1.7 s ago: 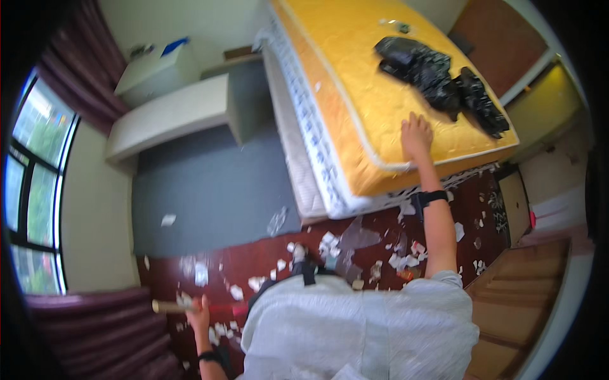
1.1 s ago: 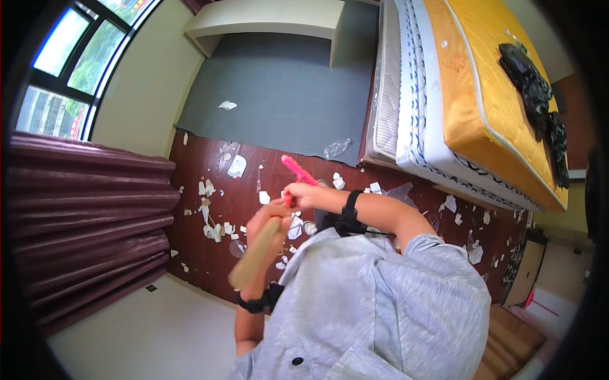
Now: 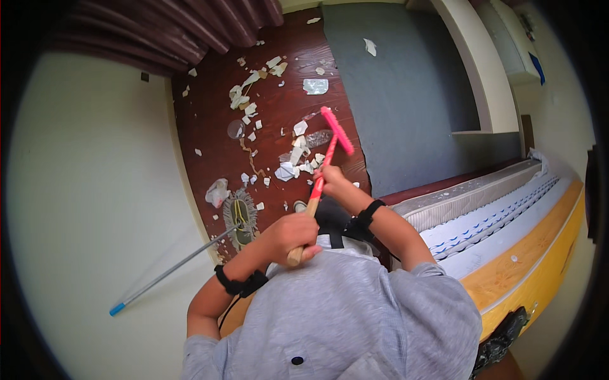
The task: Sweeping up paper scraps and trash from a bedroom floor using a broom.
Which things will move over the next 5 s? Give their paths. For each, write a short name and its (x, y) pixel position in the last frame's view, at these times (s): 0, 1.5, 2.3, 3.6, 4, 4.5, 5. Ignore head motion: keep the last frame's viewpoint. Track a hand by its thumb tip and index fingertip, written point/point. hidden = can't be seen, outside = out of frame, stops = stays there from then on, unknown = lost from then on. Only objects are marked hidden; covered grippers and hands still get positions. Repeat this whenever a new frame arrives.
pink broom with wooden handle: (328, 158) (251, 237) (250, 241) (256, 342) (237, 329) (249, 281) (215, 158)
left hand: (317, 248)/(306, 244) (259, 294)/(261, 290) (271, 289)/(268, 291) (266, 366)/(266, 367) (269, 375)/(263, 374) (260, 356)/(254, 354) (222, 269)/(208, 266)
right hand: (318, 168)/(317, 166) (277, 227)/(275, 227) (270, 216)/(269, 214) (266, 324)/(266, 325) (261, 315)/(260, 316) (265, 279)/(261, 276) (234, 178)/(239, 181)

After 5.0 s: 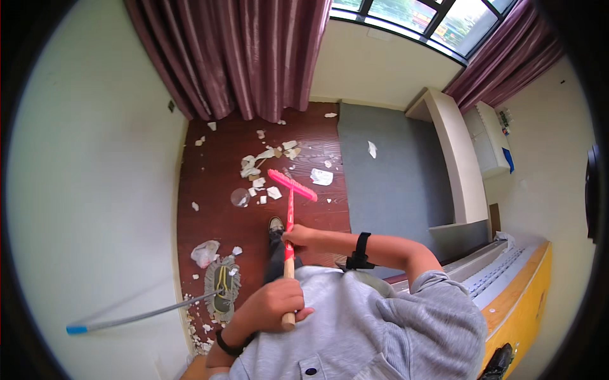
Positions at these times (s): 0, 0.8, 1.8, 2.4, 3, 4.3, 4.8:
pink broom with wooden handle: (290, 214) (392, 125) (356, 108) (347, 94) (362, 96) (325, 103) (314, 79)
crumpled white tissue: (372, 149) (372, 149) (372, 149) (358, 130) (329, 134) (303, 143) (303, 143)
left hand: (310, 311)/(294, 309) (391, 122)/(384, 120) (363, 105)/(357, 106) (363, 84)/(352, 84) (387, 80)/(387, 84) (434, 2)/outside (436, 5)/(427, 2)
right hand: (280, 239)/(285, 242) (384, 143)/(383, 144) (362, 130)/(362, 131) (352, 119)/(352, 121) (351, 126)/(352, 127) (320, 97)/(321, 97) (324, 69)/(327, 70)

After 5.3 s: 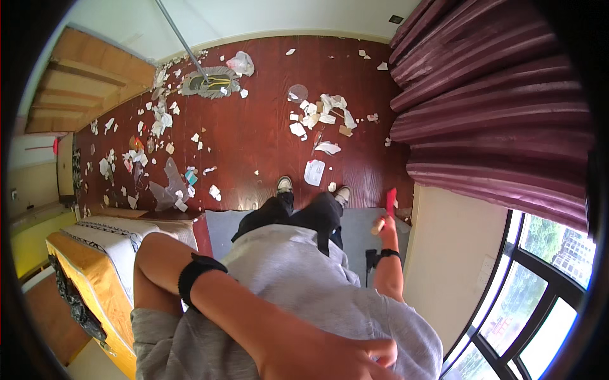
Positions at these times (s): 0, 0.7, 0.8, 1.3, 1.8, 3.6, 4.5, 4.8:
pink broom with wooden handle: (389, 209) (328, 188) (352, 199) (391, 227) (285, 146) (410, 102) (409, 42) (407, 23)
flat white square wrapper: (314, 172) (314, 172) (314, 172) (314, 172) (286, 156) (282, 140) stops
left hand: outside (312, 223)/(316, 241) (364, 242)/(363, 259) (381, 237)/(380, 237) (229, 147)/(235, 158) (417, 102)/(416, 108) (404, 28)/(413, 35) (411, 23)/(417, 27)
right hand: (382, 213)/(382, 216) (339, 197)/(335, 203) (352, 205)/(351, 209) (368, 212)/(363, 213) (251, 146)/(249, 151) (370, 121)/(370, 120) (376, 58)/(378, 61) (387, 47)/(389, 47)

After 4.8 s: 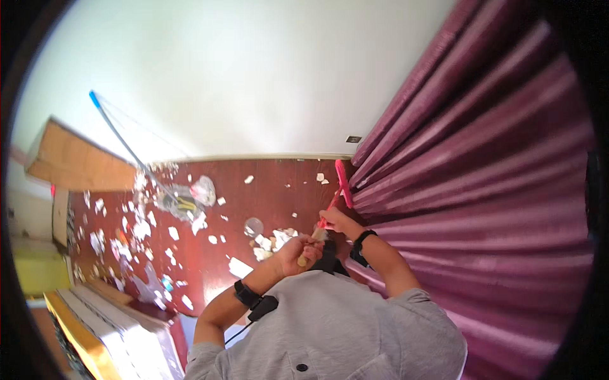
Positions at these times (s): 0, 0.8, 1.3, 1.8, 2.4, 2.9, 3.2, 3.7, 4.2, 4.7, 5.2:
pink broom with wooden handle: (334, 201) (311, 196) (239, 224) (208, 185) (166, 190) (154, 216) (128, 233) (145, 175) (128, 187) (118, 226) (131, 219)
crumpled white and pink plastic bag: (203, 190) (203, 190) (203, 190) (203, 190) (197, 199) (200, 217) (190, 245) (197, 240) stops
left hand: (314, 238)/(320, 243) (324, 222)/(329, 221) (260, 228)/(262, 229) (208, 213)/(211, 210) (152, 215)/(155, 207) (135, 233)/(135, 232) (108, 231)/(106, 234) (129, 196)/(130, 193) (106, 191)/(106, 190) (97, 237)/(97, 238) (108, 245)/(108, 247)
right hand: (320, 216)/(322, 217) (307, 216)/(308, 219) (255, 234)/(258, 234) (228, 200)/(229, 199) (185, 212)/(186, 213) (178, 231)/(180, 233) (155, 238)/(158, 239) (166, 186)/(169, 188) (152, 201)/(154, 202) (139, 237)/(142, 238) (154, 233)/(159, 233)

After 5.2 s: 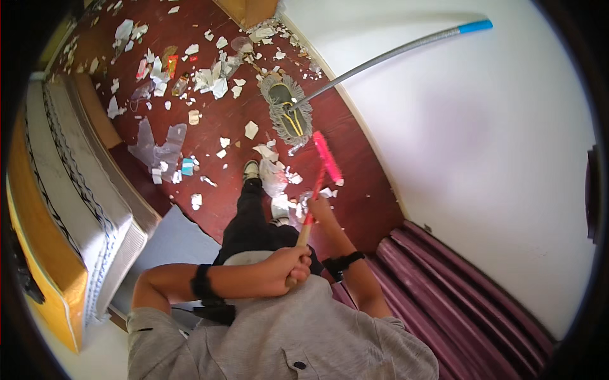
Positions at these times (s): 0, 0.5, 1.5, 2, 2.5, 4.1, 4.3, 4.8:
pink broom with wooden handle: (319, 182) (331, 250) (315, 246) (327, 238) (348, 218) (219, 125) (230, 103) (222, 25)
crumpled white and pink plastic bag: (273, 177) (273, 177) (279, 185) (272, 172) (272, 172) (247, 121) (237, 138) (218, 172)
left hand: (310, 250)/(310, 256) (347, 299)/(342, 302) (311, 292)/(311, 297) (316, 288)/(315, 293) (331, 257)/(332, 258) (165, 106)/(167, 111) (176, 81)/(175, 96) outside/(187, 2)
right hand: (307, 198)/(309, 200) (311, 239)/(311, 243) (288, 233)/(284, 235) (304, 225)/(302, 228) (318, 222)/(320, 221) (205, 125)/(205, 133) (216, 106)/(210, 112) (211, 39)/(208, 42)

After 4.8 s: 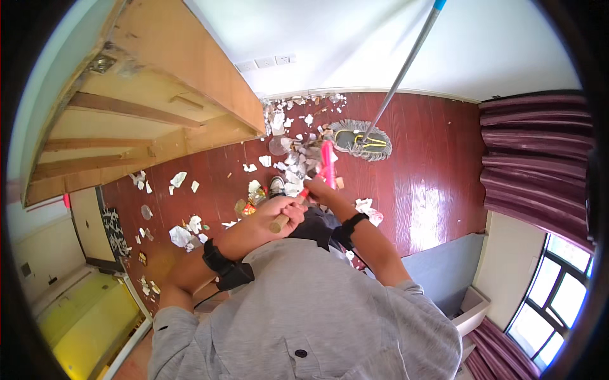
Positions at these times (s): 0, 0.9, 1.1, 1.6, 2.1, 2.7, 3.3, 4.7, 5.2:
pink broom with wooden handle: (319, 178) (336, 270) (342, 284) (341, 239) (325, 241) (450, 231) (404, 241) (375, 252) (362, 194)
crumpled white and pink plastic bag: (369, 215) (369, 215) (369, 215) (369, 215) (332, 250) (370, 262) (419, 275) (361, 303) (316, 281)
small turquoise box: (347, 242) (347, 242) (347, 242) (347, 242) (347, 242) (347, 242) (347, 242) hidden (300, 187)
left hand: (299, 201)/(303, 206) (312, 279)/(305, 284) (311, 292)/(302, 301) (293, 234)/(288, 238) (363, 205)/(359, 207) (451, 209)/(448, 211) (439, 242)/(436, 243) (366, 201)/(366, 201) (377, 143)/(383, 139)
right hand: (302, 185)/(304, 189) (321, 250)/(316, 251) (324, 269)/(320, 269) (293, 256)/(308, 255) (248, 276)/(238, 278) (418, 247)/(411, 247) (370, 262)/(358, 264) (399, 225)/(388, 237) (424, 159)/(403, 162)

